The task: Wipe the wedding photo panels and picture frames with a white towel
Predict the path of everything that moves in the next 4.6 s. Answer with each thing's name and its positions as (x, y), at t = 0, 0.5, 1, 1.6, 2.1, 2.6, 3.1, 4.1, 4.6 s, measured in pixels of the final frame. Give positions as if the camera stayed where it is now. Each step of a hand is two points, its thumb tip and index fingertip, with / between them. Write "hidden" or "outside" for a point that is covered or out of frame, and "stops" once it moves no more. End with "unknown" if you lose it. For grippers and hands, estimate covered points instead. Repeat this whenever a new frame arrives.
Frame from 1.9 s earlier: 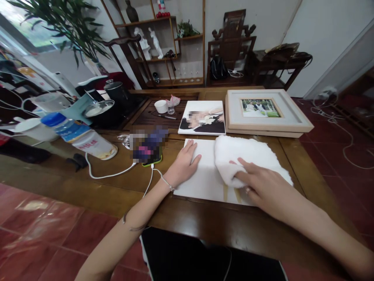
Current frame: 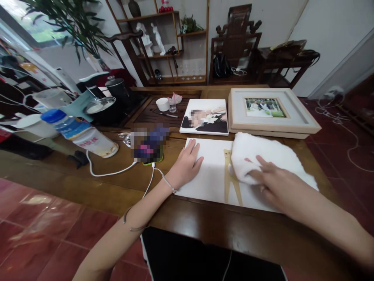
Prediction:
white towel: (268, 160) (252, 161) (229, 167) (231, 163) (230, 179) (231, 179) (233, 159) (231, 156) (237, 149)
right hand: (268, 186)/(246, 179) (238, 178)/(224, 167) (223, 200)/(207, 189) (224, 199)/(209, 183) (220, 215)/(206, 199) (222, 212)/(207, 200) (226, 186)/(212, 177) (223, 184)/(211, 177) (233, 170)/(218, 164)

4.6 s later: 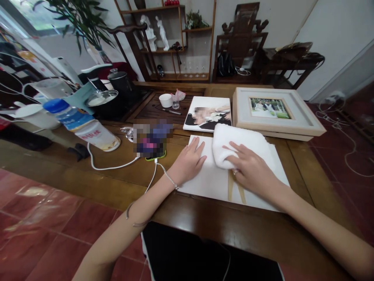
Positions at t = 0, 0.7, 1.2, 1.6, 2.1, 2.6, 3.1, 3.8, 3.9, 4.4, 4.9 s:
white towel: (243, 148) (245, 158) (244, 157) (245, 162) (241, 167) (238, 165) (237, 161) (240, 155) (241, 158) (242, 156) (238, 162)
right hand: (237, 169)/(222, 163) (244, 185)/(226, 177) (241, 181)/(226, 173) (239, 193)/(225, 184) (229, 201)/(220, 186) (223, 196)/(215, 182) (228, 187)/(217, 178) (232, 180)/(221, 172) (229, 184)/(220, 177) (232, 181)/(222, 174) (229, 190)/(218, 181)

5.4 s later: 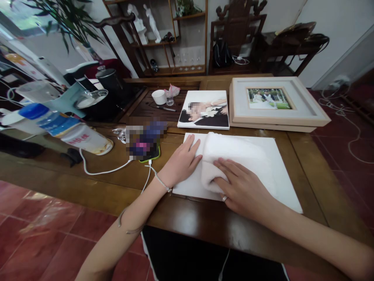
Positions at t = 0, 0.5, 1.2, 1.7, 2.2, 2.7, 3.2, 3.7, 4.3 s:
white towel: (235, 160) (235, 160) (235, 161) (235, 162) (235, 161) (231, 169) (234, 191) (237, 172) (237, 153)
right hand: (224, 189)/(215, 180) (224, 190)/(215, 181) (225, 192)/(215, 183) (224, 192)/(214, 182) (222, 190)/(214, 181) (224, 198)/(213, 191) (218, 220)/(213, 215) (220, 198)/(215, 194) (229, 182)/(217, 174)

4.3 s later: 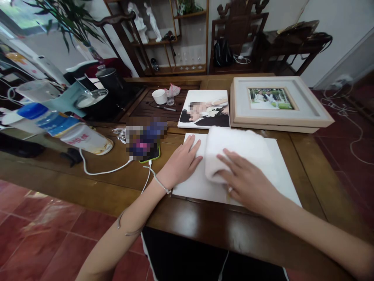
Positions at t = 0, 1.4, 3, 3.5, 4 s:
white towel: (238, 154) (289, 157) (270, 151) (266, 184) hidden
dark wedding photo panel with white back and stand: (235, 169) (235, 169) (235, 170) (211, 225) (371, 135)
left hand: (200, 157)/(200, 142) (201, 154)/(201, 141) (185, 134)/(183, 126) (70, 196)/(108, 146) (207, 217)/(203, 186)
right hand: (229, 183)/(218, 175) (289, 185)/(270, 178) (281, 180)/(263, 178) (271, 235)/(266, 236) (343, 211)/(349, 192)

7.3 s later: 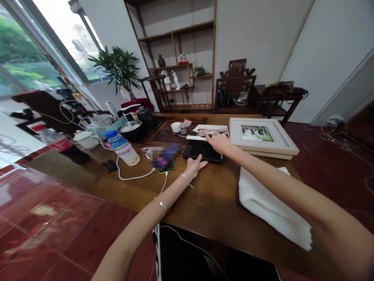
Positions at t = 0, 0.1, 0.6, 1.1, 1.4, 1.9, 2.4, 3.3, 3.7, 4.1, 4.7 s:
white towel: (272, 205) (272, 205) (272, 205) (272, 205) (272, 205) (272, 205) (272, 205) (250, 154) (250, 163) (255, 161) (256, 163)
light wooden frame with garden wedding photo: (257, 133) (257, 133) (257, 133) (257, 133) (258, 132) (260, 128) (224, 151) (218, 200) (226, 193) (230, 191) (232, 190)
left hand: (202, 153)/(200, 154) (202, 148)/(203, 150) (207, 146)/(208, 148) (211, 150)/(212, 155) (236, 140)/(230, 144) (236, 136)/(231, 137) (193, 159)/(191, 157) (190, 199)/(188, 199) (198, 186)/(195, 188) (204, 185)/(201, 189) (210, 178)/(211, 165)
right hand: (209, 147)/(208, 139) (209, 150)/(208, 142) (210, 150)/(210, 143) (276, 137)/(282, 134) (283, 146)/(287, 145) (291, 137)/(294, 137) (275, 172)/(272, 166) (261, 174)/(245, 168) (254, 178)/(238, 173) (260, 180)/(243, 171) (259, 180)/(244, 172)

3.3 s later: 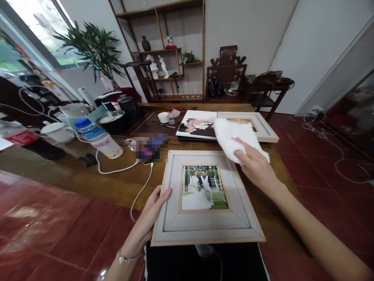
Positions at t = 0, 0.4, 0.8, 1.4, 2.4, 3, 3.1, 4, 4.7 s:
white towel: (237, 140) (237, 149) (242, 147) (243, 149) (247, 155) (239, 190) (237, 166) (233, 147) (232, 150)
light wooden frame with garden wedding photo: (203, 187) (212, 180) (217, 178) stops
left hand: (174, 188)/(173, 188) (184, 175)/(182, 177) (191, 173)/(188, 178) (196, 166)/(198, 153) (192, 167)/(199, 157) stops
right hand: (247, 159)/(231, 154) (241, 164)/(226, 159) (246, 166)/(230, 158) (245, 166)/(231, 158) (244, 170)/(231, 157) (234, 217)/(216, 208) (229, 183)/(216, 175) (238, 163)/(215, 158) (246, 168)/(219, 160)

